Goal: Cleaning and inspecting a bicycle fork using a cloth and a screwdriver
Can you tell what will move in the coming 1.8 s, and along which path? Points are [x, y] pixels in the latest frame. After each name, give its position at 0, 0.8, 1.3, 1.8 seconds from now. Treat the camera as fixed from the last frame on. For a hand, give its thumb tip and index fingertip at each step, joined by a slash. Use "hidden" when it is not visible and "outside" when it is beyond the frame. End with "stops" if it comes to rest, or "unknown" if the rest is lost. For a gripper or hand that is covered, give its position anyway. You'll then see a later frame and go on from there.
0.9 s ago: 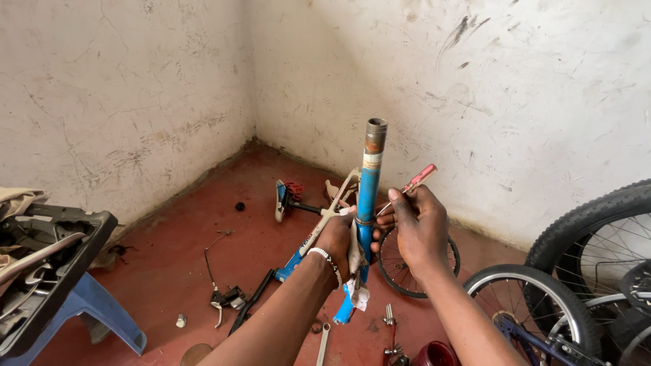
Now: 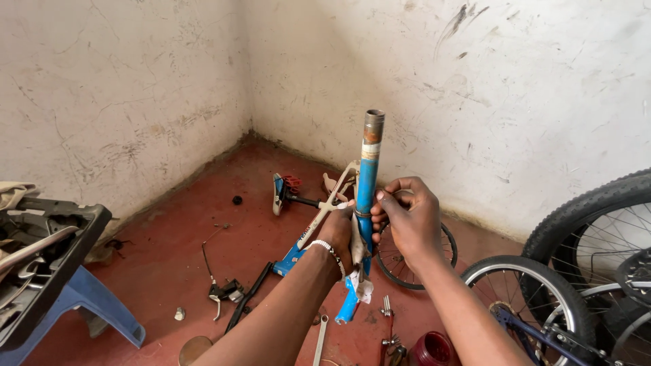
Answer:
blue bicycle fork: [363, 218] [348, 254] [329, 318] [323, 345]
dirty white cloth: [357, 261] [347, 299] [342, 354] outside
red-handled screwdriver: [395, 199] hidden hidden [335, 338]
left hand: [360, 199]/[380, 208] [348, 240]/[357, 249] [323, 302]/[326, 327] [312, 335]/[317, 362]
right hand: [379, 193]/[387, 190] [354, 236]/[355, 235] [343, 307]/[344, 313] [334, 343]/[338, 350]

